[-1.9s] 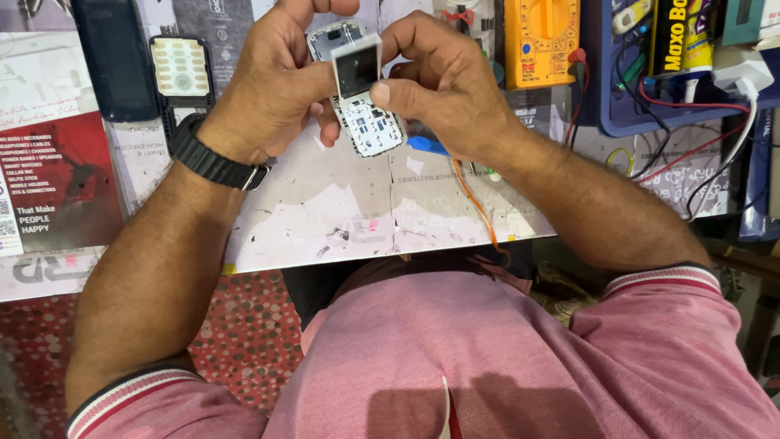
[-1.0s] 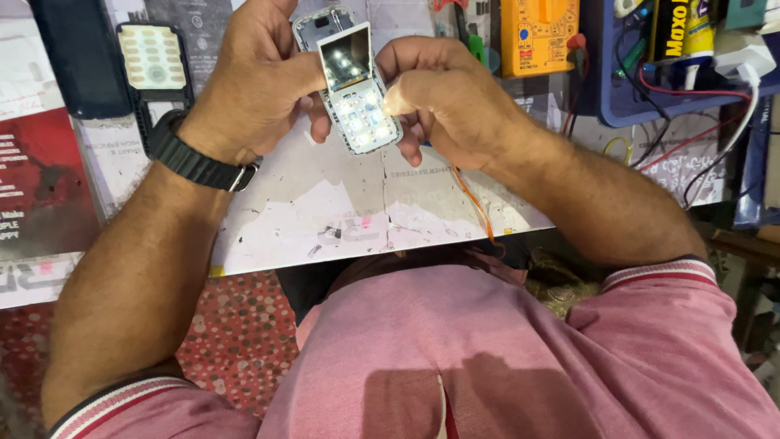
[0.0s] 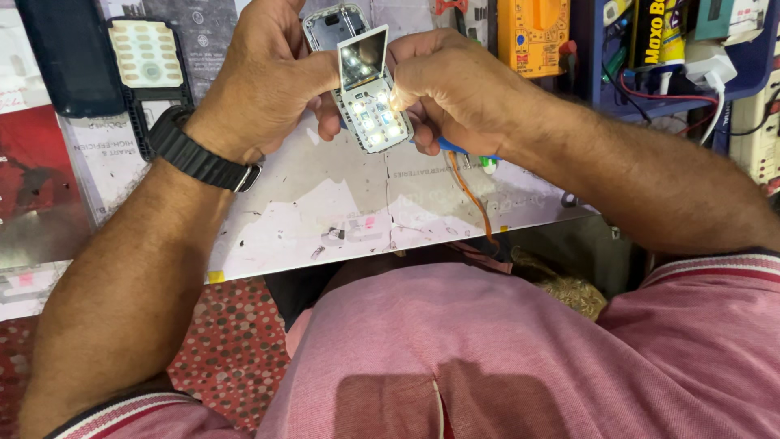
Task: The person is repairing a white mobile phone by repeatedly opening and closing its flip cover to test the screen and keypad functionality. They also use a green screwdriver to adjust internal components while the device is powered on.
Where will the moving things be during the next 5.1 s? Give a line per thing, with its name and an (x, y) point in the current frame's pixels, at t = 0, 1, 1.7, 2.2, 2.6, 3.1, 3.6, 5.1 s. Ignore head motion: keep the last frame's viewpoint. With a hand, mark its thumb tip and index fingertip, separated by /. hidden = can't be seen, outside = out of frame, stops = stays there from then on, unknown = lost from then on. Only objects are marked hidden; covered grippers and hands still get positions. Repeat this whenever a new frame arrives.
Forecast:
white mobile phone with loose screen: (360, 80) (361, 82) (365, 90) (364, 94) stops
left hand: (348, 60)/outside (352, 58)/outside (363, 69)/(372, 17) (351, 57)/(372, 21) (341, 38)/(370, 25) (334, 29)/(366, 23) (335, 28)/(368, 24) (341, 45)/(367, 19)
right hand: (393, 84)/(388, 97) (400, 92)/(399, 95) (402, 88)/(378, 31) (389, 81)/(395, 77) (392, 82)/(391, 74) (393, 79)/(391, 73) (393, 83)/(393, 78) (400, 93)/(398, 85)

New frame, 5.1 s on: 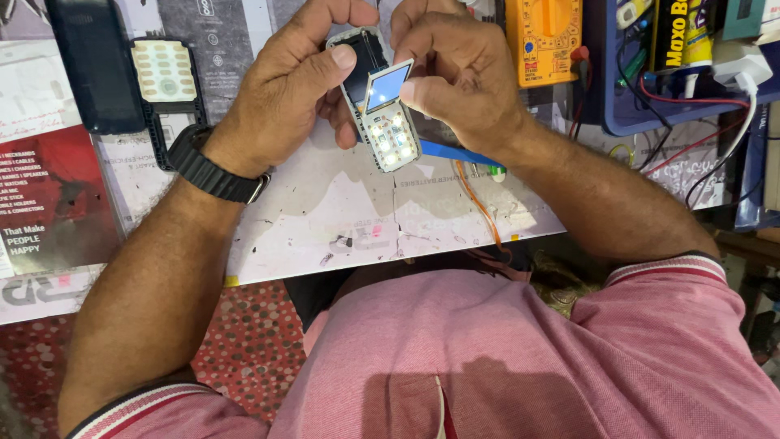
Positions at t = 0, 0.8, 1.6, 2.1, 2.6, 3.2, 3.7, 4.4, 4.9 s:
white mobile phone with loose screen: (374, 99) (375, 98) (370, 91) (368, 84) (364, 81) (364, 85) (363, 96) stops
left hand: (348, 48)/(374, 20) (348, 46)/(370, 23) (344, 43)/(368, 28) (341, 41)/(362, 11) (371, 76)/outside (370, 82)/(363, 5) (363, 74)/(370, 25) stops
right hand: (407, 93)/(405, 86) (404, 89)/(406, 86) (402, 117)/(399, 93) (394, 120)/(400, 55) (379, 119)/(404, 49) (381, 124)/(394, 58) (393, 118)/(382, 50) (392, 102)/(379, 68) (397, 98)/(384, 72)

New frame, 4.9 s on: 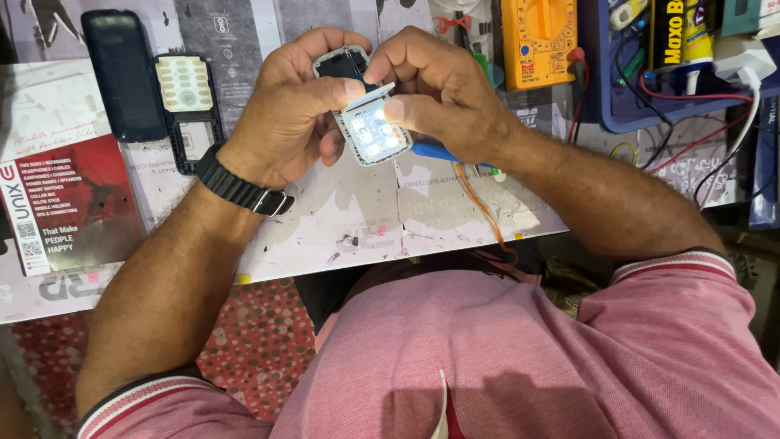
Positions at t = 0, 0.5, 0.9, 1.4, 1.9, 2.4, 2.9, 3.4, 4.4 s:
white mobile phone with loose screen: (362, 105) (367, 106) (369, 107) (366, 110) (365, 114) (369, 119) (373, 121) (376, 121) (368, 109)
left hand: (357, 82)/(369, 47) (362, 76)/(375, 56) (363, 78)/(375, 59) (359, 81)/(371, 57) (359, 87)/(370, 61) (366, 93)/(379, 61) (372, 97)/(383, 62) (357, 83)/(382, 64) (346, 69)/(375, 43)
right hand: (392, 107)/(381, 84) (391, 88)/(383, 90) (397, 84)/(385, 92) (419, 113)/(411, 91) (418, 106)/(412, 82) (395, 111)/(388, 90) (392, 114)/(385, 88) (398, 119)/(394, 93) (404, 132)/(401, 114)

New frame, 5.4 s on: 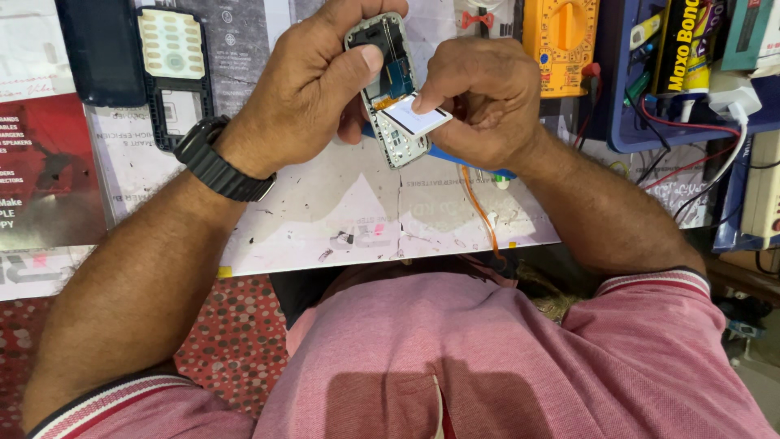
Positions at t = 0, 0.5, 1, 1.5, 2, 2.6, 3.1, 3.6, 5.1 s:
white mobile phone with loose screen: (388, 91) (386, 98) (386, 105) (385, 106) stops
left hand: (374, 47)/(400, 4) (374, 54)/(402, 26) (377, 59)/(403, 39) stops
right hand: (420, 121)/(426, 106) (422, 111)/(422, 98) (422, 86)/(422, 85) (421, 85)/(421, 83) (419, 86)/(418, 80) (421, 98)/(416, 89) (426, 94)/(413, 85) (417, 110)/(412, 96) (411, 106)/(396, 69)

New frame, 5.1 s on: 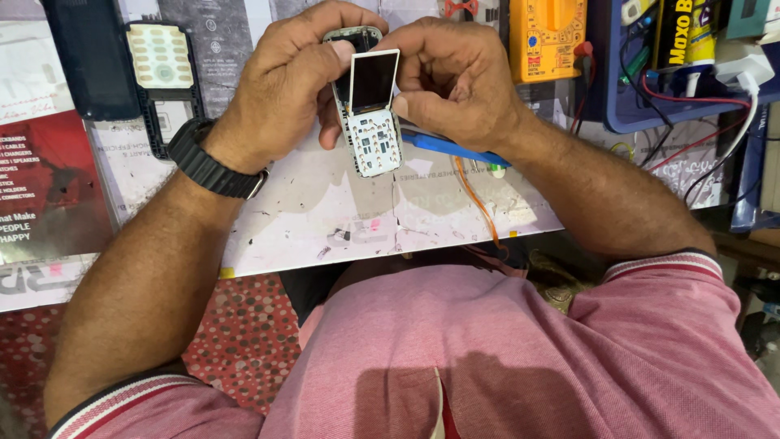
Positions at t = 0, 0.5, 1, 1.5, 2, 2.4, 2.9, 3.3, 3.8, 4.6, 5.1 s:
white mobile phone with loose screen: (366, 104) (366, 105) (367, 105) (368, 101) (369, 88) (369, 75) (361, 60) (366, 61) (370, 61) (369, 56) (373, 49)
left hand: (344, 50)/(383, 35) (347, 50)/(385, 38) (343, 50)/(386, 33) (335, 36)/(385, 25) (357, 60)/(382, 18) (368, 78)/(382, 10) (359, 62)/(357, 6) (368, 69)/(361, 0) (375, 71)/outside (371, 87)/(367, 37) (374, 85)/(366, 41)
right hand: (399, 102)/(380, 66) (397, 100)/(381, 67) (394, 96)/(382, 54) (386, 93)/(396, 6) (392, 78)/outside (392, 80)/(395, 9) (394, 91)/(382, 71) (398, 94)/(392, 77) (398, 90)/(383, 74) (397, 85)/(385, 65) (393, 85)/(380, 64)

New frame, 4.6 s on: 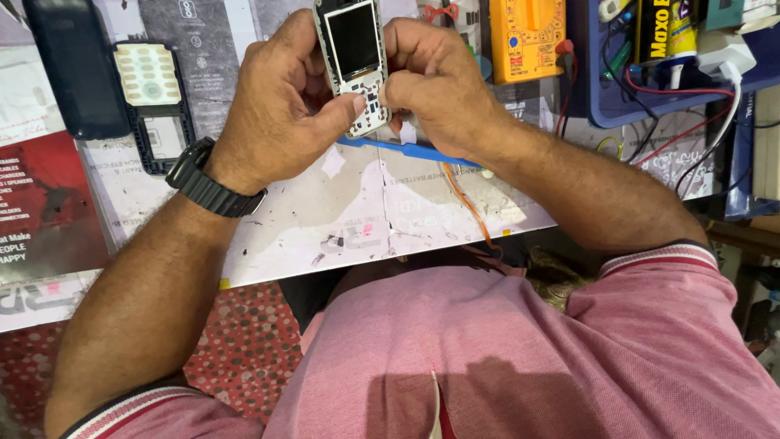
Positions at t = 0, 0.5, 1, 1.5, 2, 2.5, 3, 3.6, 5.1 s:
left hand: (358, 96)/(350, 48) (360, 94)/(350, 52) (354, 93)/(346, 54) (359, 92)/(346, 60) (358, 89)/(342, 63) (356, 90)/(338, 60) (359, 92)/(344, 59) (358, 92)/(340, 55) (353, 91)/(344, 52)
right hand: (384, 93)/(371, 74) (380, 93)/(366, 73) (384, 93)/(370, 73) (385, 94)/(371, 74) (378, 91)/(365, 66) (377, 92)/(363, 63) (377, 92)/(359, 61) stops

